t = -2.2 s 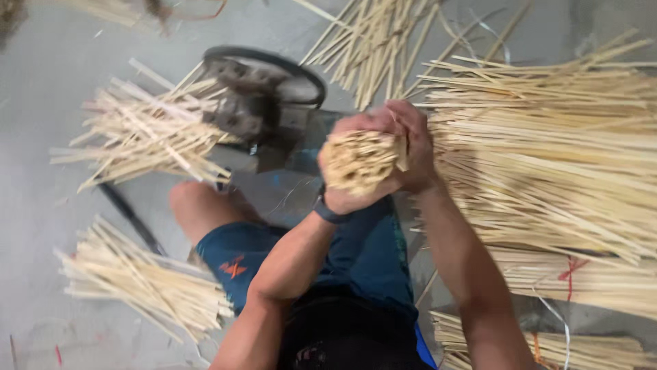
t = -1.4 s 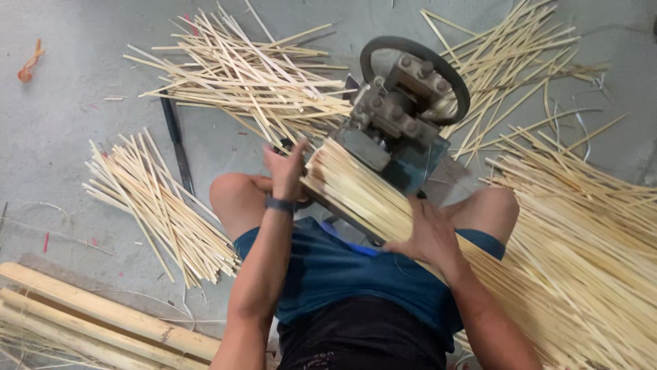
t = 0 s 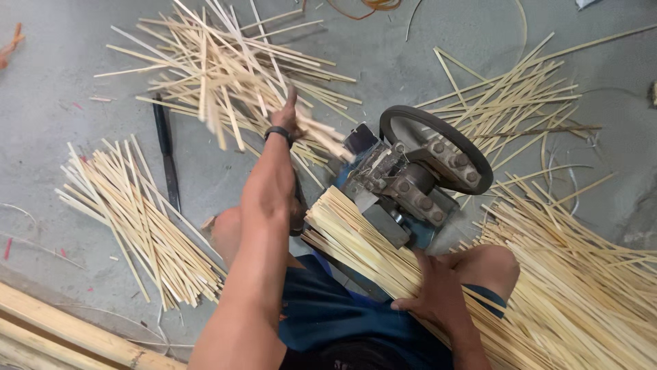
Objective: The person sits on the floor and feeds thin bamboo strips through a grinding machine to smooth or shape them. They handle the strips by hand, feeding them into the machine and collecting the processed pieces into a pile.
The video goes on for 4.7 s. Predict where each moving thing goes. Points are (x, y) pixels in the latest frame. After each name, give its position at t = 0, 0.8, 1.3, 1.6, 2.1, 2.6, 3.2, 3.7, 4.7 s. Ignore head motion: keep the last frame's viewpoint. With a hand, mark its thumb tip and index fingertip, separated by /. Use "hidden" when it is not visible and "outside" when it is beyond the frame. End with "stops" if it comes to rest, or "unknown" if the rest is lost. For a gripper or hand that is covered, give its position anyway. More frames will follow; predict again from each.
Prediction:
large bundle of bamboo strips: (416, 280) (423, 267) (435, 270) (442, 284) (446, 288) (448, 291) (441, 288) stops
thin bamboo strip: hidden hidden (489, 291) (498, 257) (460, 225) (305, 100) hidden hidden hidden
thin bamboo strip: hidden hidden hidden (477, 272) (502, 287) (528, 304) (459, 229) (292, 92) hidden
thin bamboo strip: hidden hidden hidden hidden hidden hidden (443, 284) (474, 294) (447, 216)
left hand: (298, 98)/(295, 111) (361, 240)/(346, 190) (371, 244)/(384, 228) (368, 260)/(392, 245) (403, 342)/(420, 312) (399, 244)/(404, 239) (348, 126)/(333, 117) (348, 127)/(348, 124) (314, 108)/(312, 105)
right hand: (392, 310)/(414, 247) (412, 260)/(426, 248) (469, 268)/(468, 263) (506, 267)/(508, 258) (462, 237)/(467, 226) (474, 281)/(473, 273) (452, 229)/(456, 219) (421, 297)/(423, 282) (446, 233)/(455, 223)

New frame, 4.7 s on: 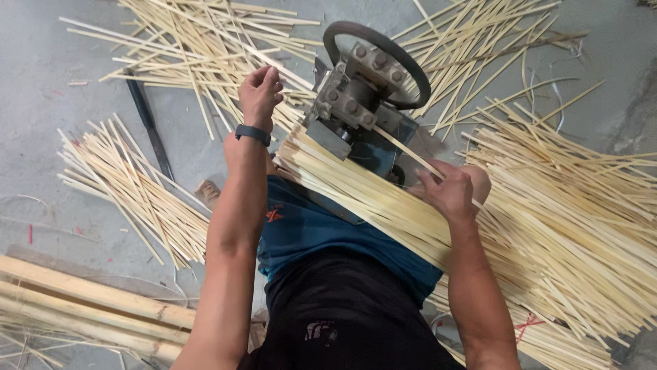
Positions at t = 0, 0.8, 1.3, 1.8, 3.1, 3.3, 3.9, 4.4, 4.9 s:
large bundle of bamboo strips: (409, 221) (414, 223) (428, 238) stops
thin bamboo strip: hidden hidden hidden (446, 205) (241, 39) hidden hidden hidden hidden
thin bamboo strip: hidden hidden hidden hidden (432, 210) (443, 200) (421, 162) (211, 42) hidden
thin bamboo strip: hidden hidden hidden hidden hidden hidden hidden (447, 196) (427, 160)
left hand: (273, 70)/(273, 68) (286, 93)/(279, 88) (283, 95)/(278, 90) (288, 89)/(285, 85) (283, 74)/(274, 67) (286, 74)/(281, 69) (292, 75)/(289, 71) stops
right hand: (415, 173)/(424, 164) (389, 240)/(408, 184) (420, 226)/(427, 202) (455, 205)/(455, 203) (412, 199)/(412, 196) (430, 197)/(430, 191) (406, 186)/(407, 177) (440, 194)/(439, 189) (407, 177)/(406, 168)

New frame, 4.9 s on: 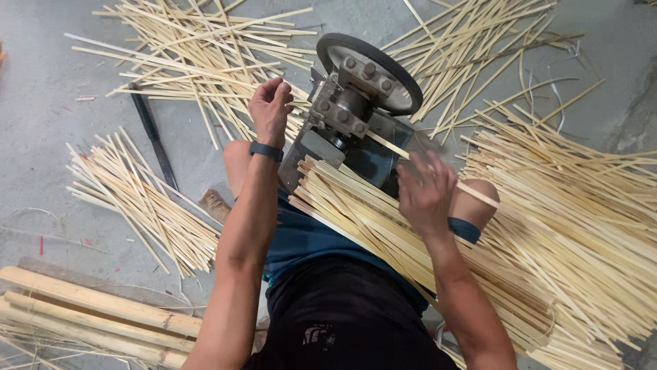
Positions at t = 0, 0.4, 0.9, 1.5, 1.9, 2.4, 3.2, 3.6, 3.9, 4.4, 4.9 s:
thin bamboo strip: (421, 162) (251, 76) hidden hidden hidden hidden hidden hidden hidden hidden hidden
thin bamboo strip: hidden (416, 215) (449, 187) (263, 72) hidden hidden hidden hidden hidden hidden hidden
thin bamboo strip: hidden hidden hidden (419, 174) (235, 77) hidden hidden hidden hidden hidden hidden
thin bamboo strip: hidden hidden hidden hidden (421, 211) (438, 183) (241, 56) hidden hidden hidden hidden
thin bamboo strip: hidden hidden hidden hidden hidden hidden (421, 204) (449, 185) (426, 170) (260, 70) (233, 56)
left hand: (284, 85)/(283, 81) (286, 86)/(284, 82) (282, 86)/(280, 83) (288, 81)/(276, 82) (289, 83)/(272, 82) (286, 85)/(275, 82) (289, 78)/(277, 73) (287, 79)/(283, 76) (289, 78)/(286, 75) (298, 85)/(303, 92) (264, 69)/(257, 69)
right hand: (401, 179)/(401, 171) (397, 210)/(398, 206) (458, 191)/(457, 191) (419, 177)/(423, 174) (403, 206)/(404, 201) (440, 187)/(443, 180) (399, 195)/(400, 192) (463, 193)/(468, 191) (425, 172)/(428, 168) (397, 205)/(402, 197) (414, 204)/(413, 198)

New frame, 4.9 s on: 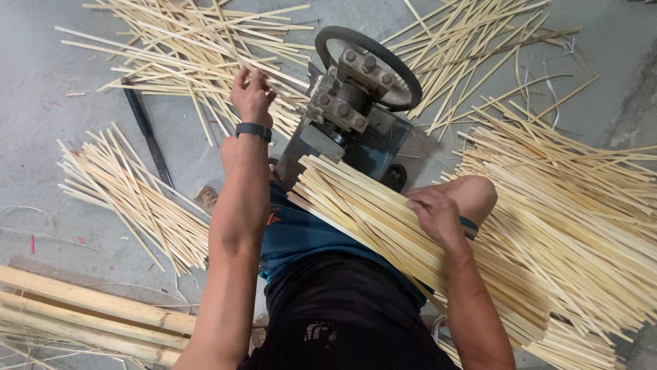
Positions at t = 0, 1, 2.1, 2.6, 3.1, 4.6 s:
thin bamboo strip: (426, 211) (391, 147) hidden hidden hidden hidden
thin bamboo strip: hidden hidden (408, 164) (215, 63) hidden hidden
left hand: (257, 69)/(250, 69) (279, 78)/(272, 75) (279, 74)/(279, 75) (283, 79)/(275, 77) stops
right hand: (410, 203)/(408, 197) (407, 192)/(416, 182) (408, 165)/(410, 161) (394, 205)/(399, 200) (411, 206)/(411, 191) (423, 174)/(423, 165)

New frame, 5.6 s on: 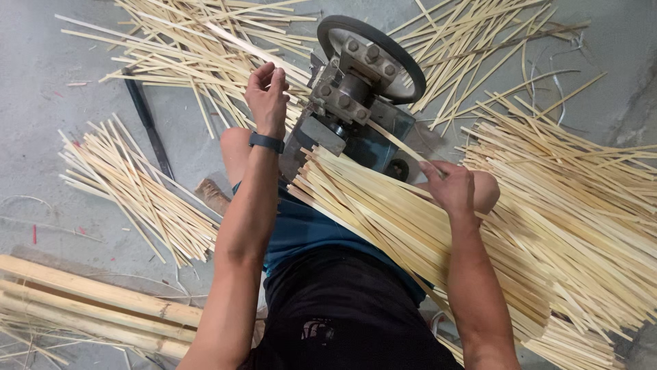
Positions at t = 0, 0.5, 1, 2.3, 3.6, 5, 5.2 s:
thin bamboo strip: (411, 152) (238, 44) hidden hidden hidden hidden hidden
thin bamboo strip: hidden (448, 174) (409, 155) hidden hidden hidden hidden
thin bamboo strip: hidden hidden hidden (445, 181) (232, 32) (262, 60) (261, 57)
thin bamboo strip: hidden hidden hidden hidden hidden (417, 160) (401, 145)
left hand: (279, 70)/(274, 66) (279, 71)/(274, 67) (281, 65)/(275, 59) (311, 60)/(312, 50) (244, 44)/(254, 44) (279, 61)/(284, 65) (278, 59)/(283, 62)
right hand: (418, 169)/(425, 164) (445, 179)/(449, 170) (419, 164)/(423, 157) (446, 185)/(452, 178) (450, 180)/(451, 176) (406, 153)/(410, 145) (408, 178)/(422, 165)

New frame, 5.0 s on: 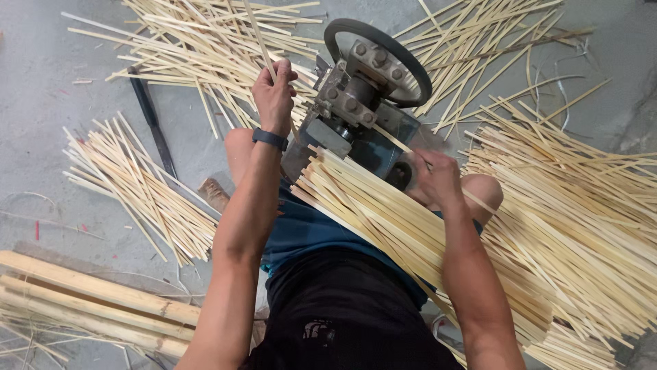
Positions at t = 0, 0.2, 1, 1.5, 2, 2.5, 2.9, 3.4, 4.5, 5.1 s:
thin bamboo strip: (421, 161) (405, 146) hidden hidden hidden hidden hidden hidden hidden hidden
thin bamboo strip: hidden hidden (415, 154) (261, 53) hidden hidden hidden hidden hidden hidden
thin bamboo strip: hidden hidden hidden (420, 202) (435, 165) (405, 141) hidden hidden hidden hidden
thin bamboo strip: hidden hidden hidden hidden hidden hidden (445, 190) (421, 163) hidden hidden
thin bamboo strip: hidden hidden hidden hidden hidden hidden hidden hidden (444, 167) (395, 141)
right hand: (410, 155)/(413, 147) (412, 180)/(426, 167) (416, 153)/(417, 150) (399, 190)/(403, 185) (439, 164)/(440, 163) (413, 184)/(418, 180) (450, 188)/(451, 185) (421, 164)/(422, 160) (446, 171)/(452, 165) (410, 191)/(418, 183)

